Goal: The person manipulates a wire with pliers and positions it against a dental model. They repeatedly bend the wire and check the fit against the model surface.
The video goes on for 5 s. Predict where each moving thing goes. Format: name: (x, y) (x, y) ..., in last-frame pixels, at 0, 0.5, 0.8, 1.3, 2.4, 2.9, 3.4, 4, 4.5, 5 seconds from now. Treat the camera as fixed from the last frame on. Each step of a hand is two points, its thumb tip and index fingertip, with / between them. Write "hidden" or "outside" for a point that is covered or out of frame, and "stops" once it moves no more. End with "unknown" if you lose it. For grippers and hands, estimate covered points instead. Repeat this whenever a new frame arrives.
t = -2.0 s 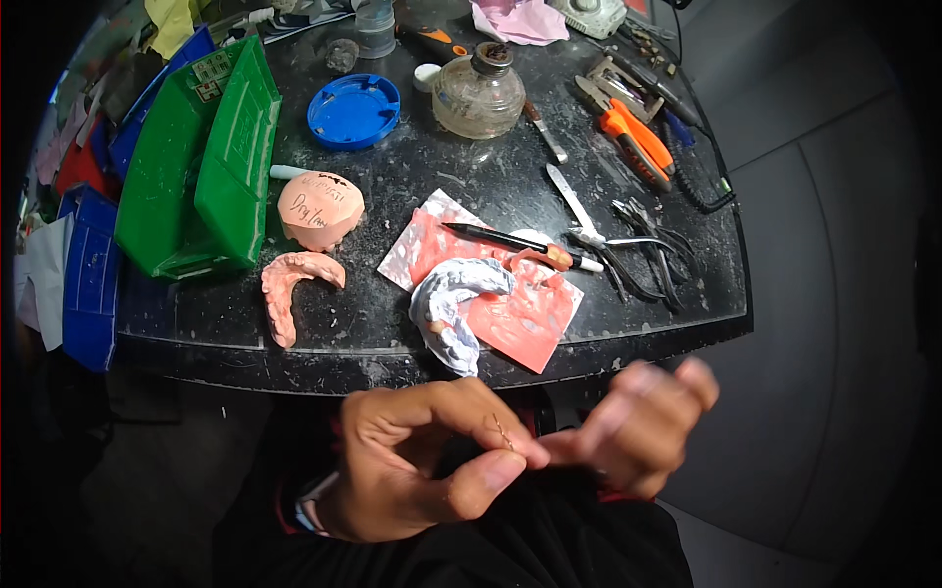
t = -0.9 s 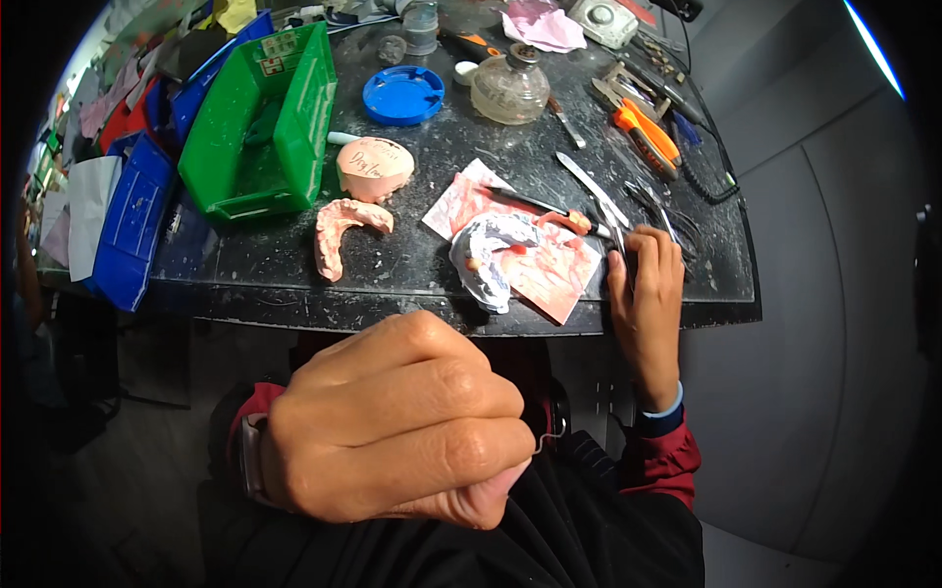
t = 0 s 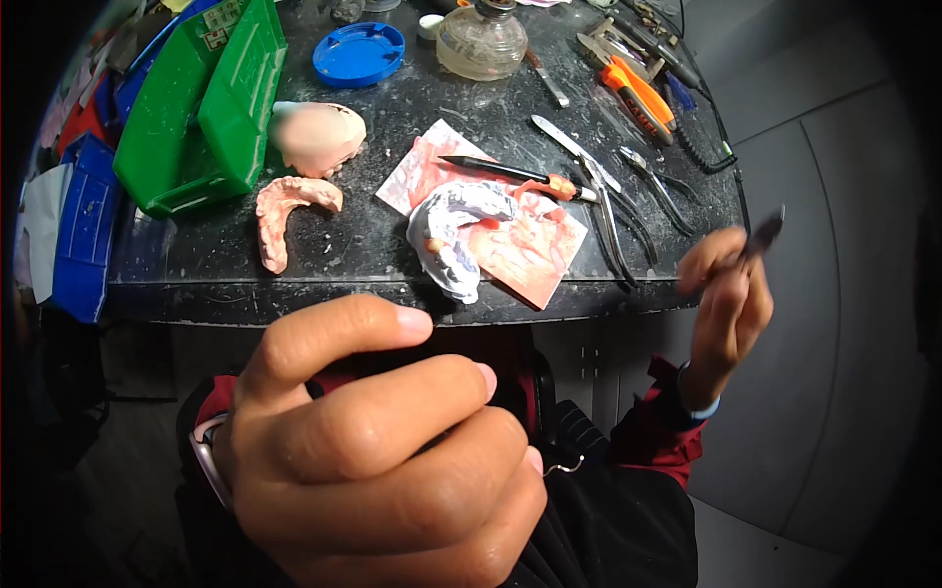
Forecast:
thin bent metal wire: (556, 467) (436, 382) (427, 379) (436, 381) hidden (253, 248) (345, 341) (506, 432) (543, 447) (533, 452)
medium steel pliers: (743, 253) (580, 488) (560, 490) (555, 498) (405, 398) (277, 332) (392, 421) (507, 483) (544, 500) (522, 503)
left hand: (489, 440)/(514, 483) (498, 492)/(521, 514) (490, 496)/(499, 522) (490, 494)/(491, 525) (366, 407)/(368, 402) (218, 345)/(227, 340) (303, 405)/(296, 410) (478, 493)/(453, 498) (524, 507)/(500, 513) (493, 505)/(484, 512)
right hand: (725, 273)/(699, 278) (580, 507)/(553, 480) (564, 510)/(527, 482) (554, 503)/(536, 477) (449, 417)/(505, 368) (349, 388)/(395, 349) (389, 461)/(392, 419) (493, 498)/(507, 467) (524, 507)/(530, 471) (511, 503)/(521, 457)

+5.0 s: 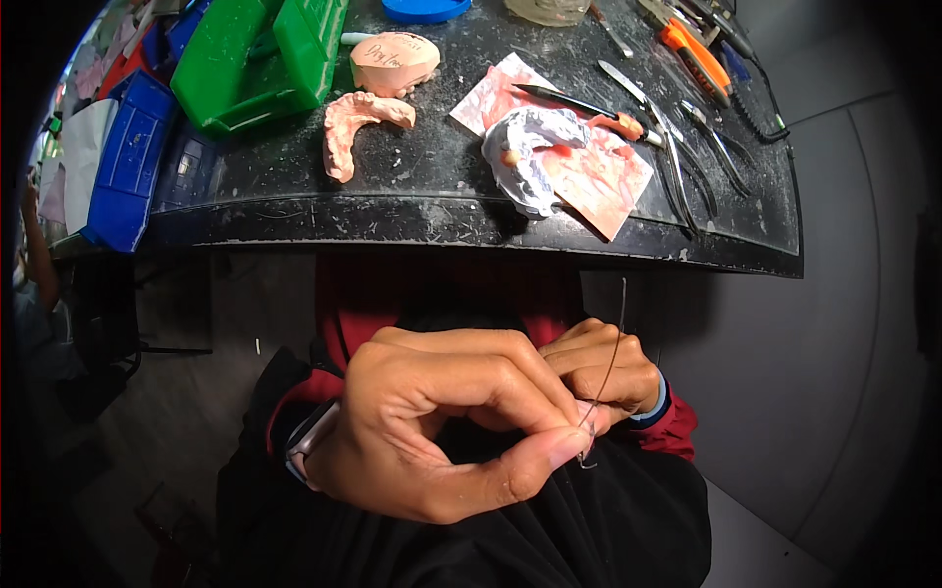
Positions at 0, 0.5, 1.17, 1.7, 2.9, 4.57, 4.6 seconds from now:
thin bent metal wire: (608, 373) (596, 352) (583, 352) hidden (591, 409) (617, 286) (621, 285)
medium steel pliers: (587, 438) (576, 429) (561, 421) (577, 440) (573, 390) (707, 167) (707, 167)
left hand: (559, 435)/(547, 445) (536, 420)/(521, 426) (529, 415)/(510, 412) (554, 411)/(551, 427) (523, 399)/(532, 424) (595, 288)/(607, 274) (598, 289)/(614, 275)
right hand: (566, 447)/(577, 401) (562, 449)/(560, 410) (553, 438)/(551, 413) (591, 444)/(595, 464) (544, 422)/(562, 363) (729, 160)/(736, 155) (722, 155)/(729, 150)

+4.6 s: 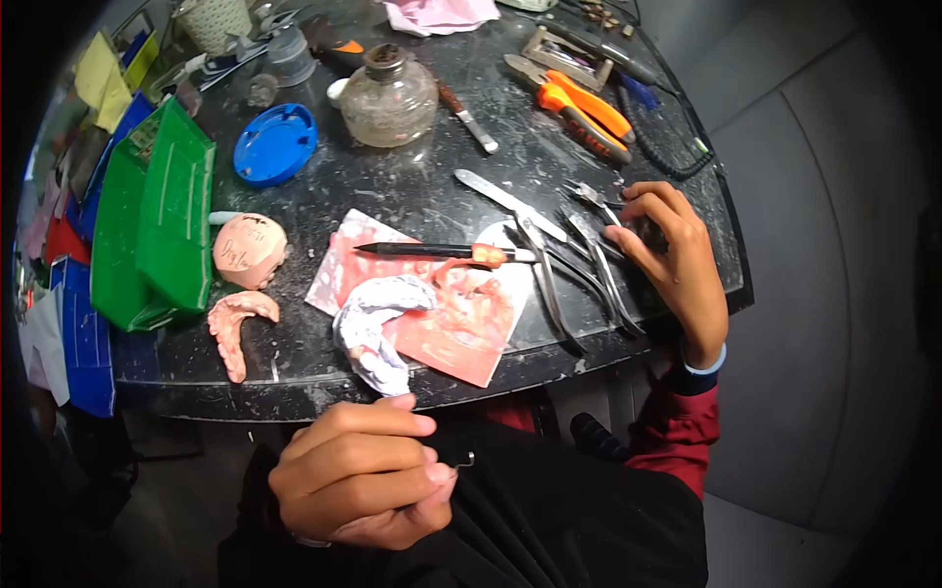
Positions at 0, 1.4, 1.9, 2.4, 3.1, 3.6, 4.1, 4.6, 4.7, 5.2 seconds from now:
thin bent metal wire: (462, 465) (478, 565) outside outside outside (457, 587) (456, 567) (457, 567) (457, 568) hidden
small steel pliers: (609, 210) (484, 532) (461, 576) (443, 585) outside (454, 572) (458, 552) (463, 555) stops
left hand: (448, 463)/(444, 468) (465, 553)/(440, 562) outside/(440, 587) outside outside outside/(448, 583) (425, 566)/(432, 569) (431, 566)/(432, 569) (431, 566)/(432, 570) (449, 560)/(443, 559)
right hand: (626, 226)/(636, 216) (487, 519)/(527, 455) (512, 570)/(500, 540) (513, 581)/(502, 561) (494, 577)/(492, 540) (487, 567)/(501, 506) (466, 555)/(485, 500) (466, 555)/(491, 494) (465, 556)/(490, 494) (493, 552)/(492, 499)

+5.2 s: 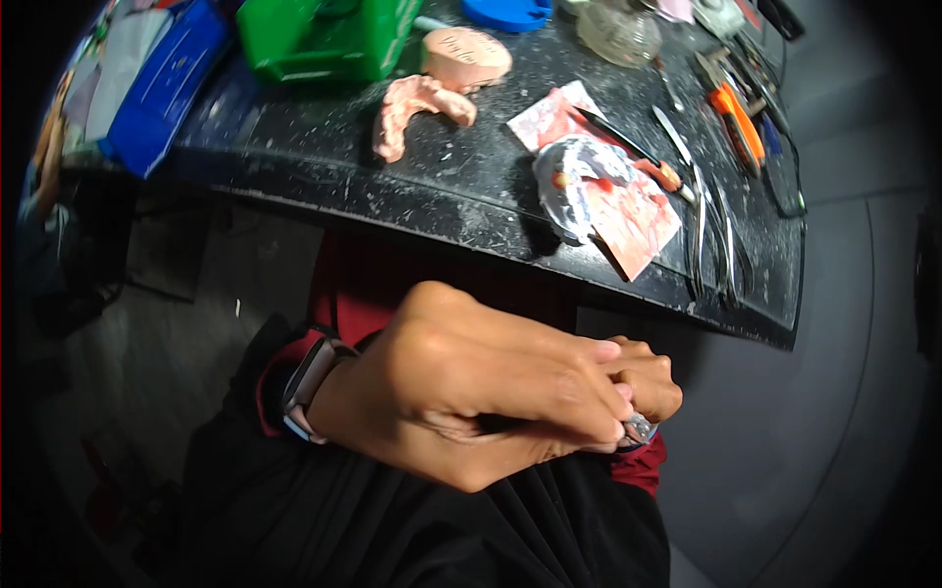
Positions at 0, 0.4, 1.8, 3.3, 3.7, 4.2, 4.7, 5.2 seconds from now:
thin bent metal wire: hidden hidden (702, 264) (653, 248) (650, 237) (645, 256) (636, 270) (636, 266)
white-blue dental model: (565, 176) (565, 176) (565, 176) (621, 209) (617, 208) (625, 197) (635, 185) (633, 184)
small steel pliers: (637, 426) (660, 398) (741, 182) stops
left hand: (594, 443)/(618, 428) (620, 415)/(639, 399) (703, 280)/(691, 277) (605, 312)/(623, 185) (595, 319)/(606, 176) (608, 297)/(618, 173) (611, 278)/(623, 175) (609, 284)/(624, 184)
right hand: (609, 456)/(594, 406) (638, 429)/(612, 384) (628, 324)/(642, 343) (647, 280)/(705, 260) (647, 253)/(697, 252) (673, 262)/(706, 268) (661, 290)/(696, 282) (661, 282)/(696, 276)

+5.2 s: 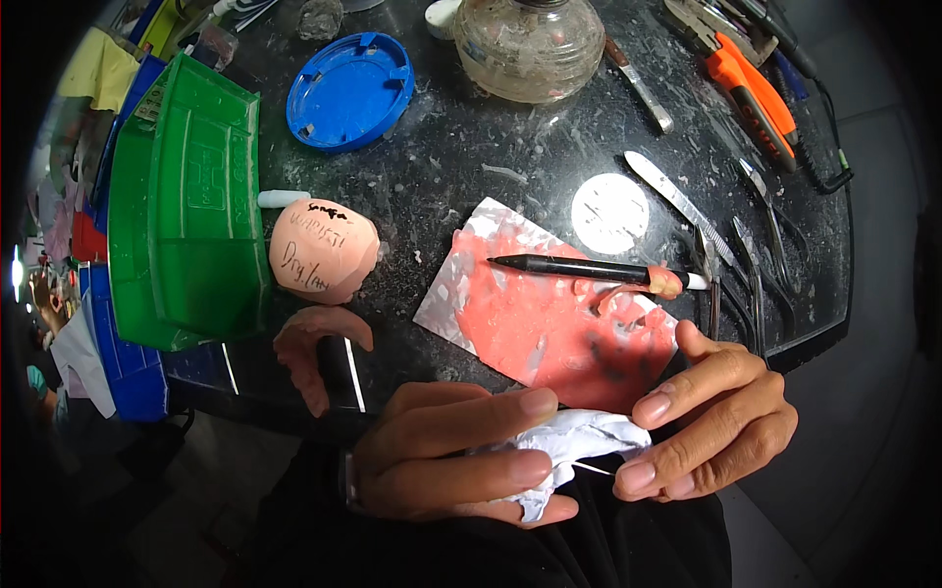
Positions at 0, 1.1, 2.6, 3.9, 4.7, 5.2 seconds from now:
thin bent metal wire: (593, 469) hidden (607, 484) (617, 492) (697, 557) outside
white-blue dental model: (556, 444) (558, 462) (552, 466) (497, 347) stops
large steel pliers: (720, 291) (720, 291) (720, 291) (720, 291) (728, 285) (638, 576)
left hand: (569, 476)/(537, 460) (573, 477)/(535, 477) (573, 497)/(534, 496) (546, 558)/(517, 495) (566, 551)/(569, 545) outside

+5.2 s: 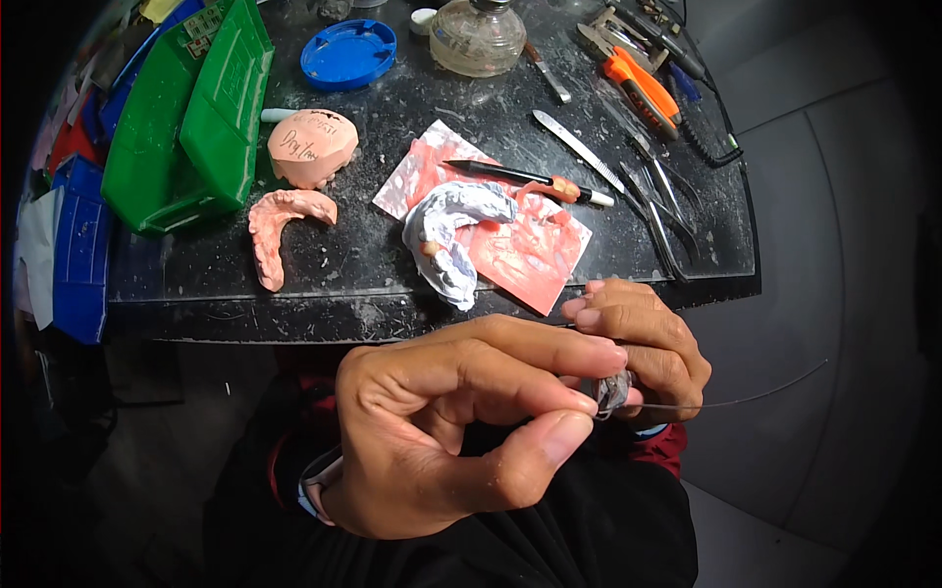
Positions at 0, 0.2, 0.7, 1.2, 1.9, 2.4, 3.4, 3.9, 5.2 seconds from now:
thin bent metal wire: (709, 406) (715, 424) (712, 448) (727, 430) (691, 442) (610, 365) (698, 447) (693, 463) (691, 433)
large steel pliers: (609, 379) (617, 401) (625, 436) (614, 446) (593, 444) (643, 235) (585, 247) stops
medium steel pliers: (653, 213) (653, 213) (653, 213) (653, 213) (653, 213) (653, 213) (619, 404) (616, 429) (615, 405)
left hand: (565, 431)/(564, 422) (565, 442)/(562, 439) (585, 469)/(562, 454) (581, 478)/(556, 460) (554, 476)/(526, 461) (468, 410)/(448, 402) (566, 464)/(537, 457) (575, 477)/(553, 469) (575, 463)/(544, 459)
right hand: (590, 404)/(599, 349) (600, 421)/(598, 363) (614, 444)/(608, 393) (604, 451)/(593, 400) (590, 441)/(584, 395) (635, 262)/(642, 244) (585, 425)/(609, 372) (565, 443)/(601, 384) (565, 400)/(609, 363)

